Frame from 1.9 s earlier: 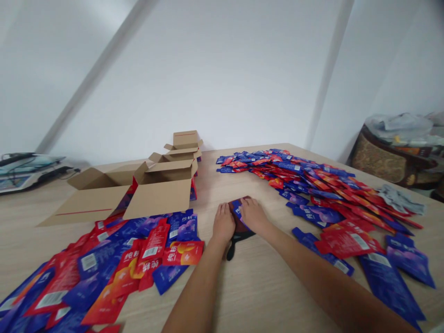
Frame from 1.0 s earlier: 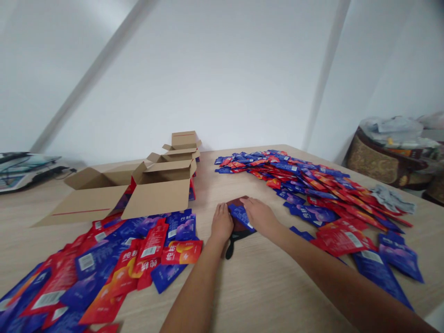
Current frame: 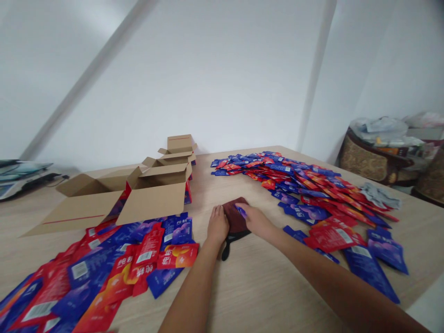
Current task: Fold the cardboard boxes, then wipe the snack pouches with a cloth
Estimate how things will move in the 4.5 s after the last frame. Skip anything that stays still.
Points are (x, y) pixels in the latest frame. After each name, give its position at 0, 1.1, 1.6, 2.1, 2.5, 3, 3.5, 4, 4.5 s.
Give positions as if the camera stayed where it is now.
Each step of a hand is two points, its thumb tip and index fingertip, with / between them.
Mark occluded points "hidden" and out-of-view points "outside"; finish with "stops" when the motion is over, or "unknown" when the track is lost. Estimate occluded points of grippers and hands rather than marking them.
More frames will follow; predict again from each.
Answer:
blue snack pouch: (242, 213) (239, 215) (207, 215) (196, 228) stops
blue snack pouch: (286, 198) (286, 198) (286, 198) (283, 194) (249, 193) (230, 207) (251, 207) (234, 208) (244, 207)
right hand: (247, 218)/(235, 205) (241, 232)/(237, 219) (220, 202)/(216, 195) (266, 200)/(269, 195) (254, 195)/(252, 195) (231, 217)/(228, 207) (254, 213)/(249, 201) (231, 218)/(230, 207) (236, 219)/(240, 207)

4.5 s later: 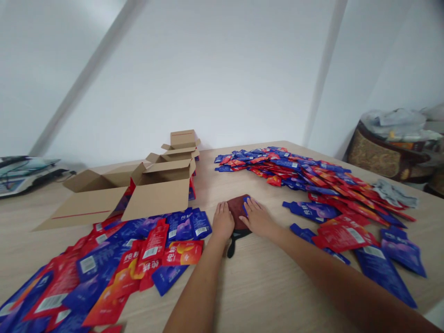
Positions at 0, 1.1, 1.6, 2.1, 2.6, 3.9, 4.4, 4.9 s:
blue snack pouch: (248, 203) (243, 217) (237, 198) (243, 215) (245, 206) (208, 223) (197, 213) (197, 213)
left hand: (229, 212)/(228, 203) (228, 212)/(227, 203) (229, 212)/(228, 203) (228, 211)/(227, 203) (229, 212)/(227, 203) (229, 211)/(231, 203) (220, 206)/(225, 203) (238, 211)/(233, 203)
right hand: (240, 216)/(244, 203) (246, 207)/(242, 194) (233, 203)/(231, 196) (250, 231)/(237, 214) (245, 216)/(243, 205) (226, 207)/(221, 197) (269, 192)/(268, 190) (274, 181)/(271, 182)

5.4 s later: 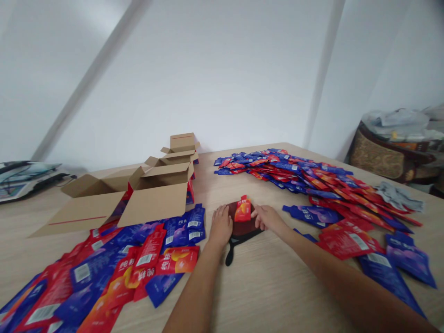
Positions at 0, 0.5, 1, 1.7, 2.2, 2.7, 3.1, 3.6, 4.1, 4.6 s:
red snack pouch: (243, 210) (233, 206) (249, 210) (236, 208) (249, 207) (235, 206) (238, 210) (244, 218) (237, 201) (248, 219)
left hand: (229, 217)/(230, 207) (226, 217)/(228, 207) (226, 218)/(226, 208) (226, 217)/(226, 207) (226, 217)/(226, 208) (226, 218)/(227, 208) (226, 217)/(227, 208) (226, 218)/(227, 207) (226, 217)/(226, 208) (253, 224)/(243, 207)
right hand: (255, 205)/(252, 212) (232, 218)/(229, 207) (255, 216)/(248, 203) (239, 215)/(238, 204) (255, 209)/(249, 197) (236, 218)/(232, 208) (239, 227)/(234, 212) (247, 221)/(242, 208) (232, 213)/(231, 202) (277, 212)/(279, 200)

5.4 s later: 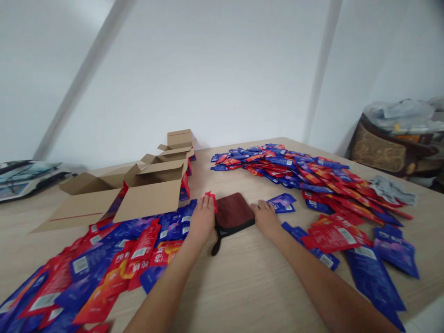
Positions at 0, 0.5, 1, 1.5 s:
red snack pouch: (210, 202) (186, 219) (154, 224) (148, 229)
blue snack pouch: (281, 203) (279, 205) (276, 202) (264, 202)
pile of red and blue snack pouches: (96, 271) (87, 282) (64, 279) (68, 275)
left hand: (211, 214)/(214, 200) (192, 233)/(191, 220) (151, 244)/(157, 229) (177, 234)/(181, 227)
right hand: (258, 215)/(252, 205) (259, 215)/(252, 206) (266, 210)/(270, 200) (258, 214)/(254, 201)

